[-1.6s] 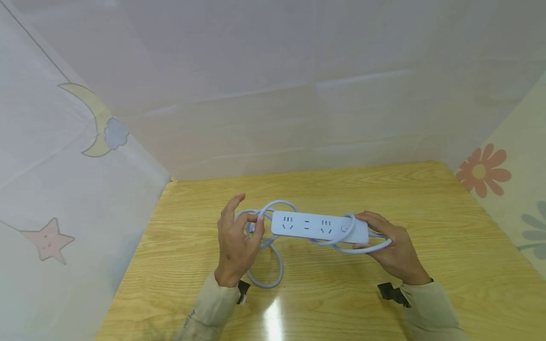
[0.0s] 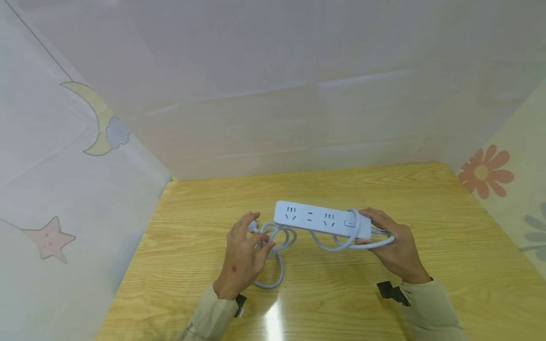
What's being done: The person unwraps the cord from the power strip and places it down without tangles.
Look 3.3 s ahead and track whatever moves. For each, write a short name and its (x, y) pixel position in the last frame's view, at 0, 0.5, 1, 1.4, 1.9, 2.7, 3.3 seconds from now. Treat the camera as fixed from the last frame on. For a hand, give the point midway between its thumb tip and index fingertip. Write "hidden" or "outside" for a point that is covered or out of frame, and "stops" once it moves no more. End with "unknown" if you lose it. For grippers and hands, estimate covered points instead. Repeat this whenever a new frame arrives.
left hand: (278, 246) (279, 254) (286, 258) (289, 255) (299, 243) (293, 244) (280, 231)

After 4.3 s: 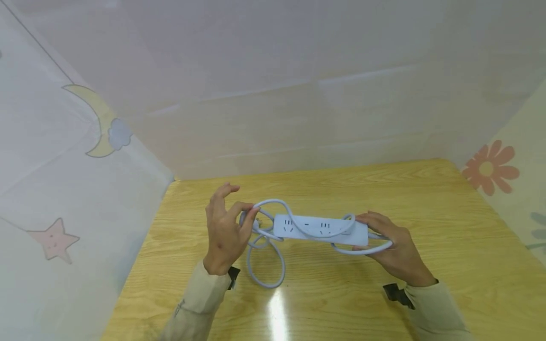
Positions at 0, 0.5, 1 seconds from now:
white power strip with cord: (321, 229) (325, 236) (325, 240)

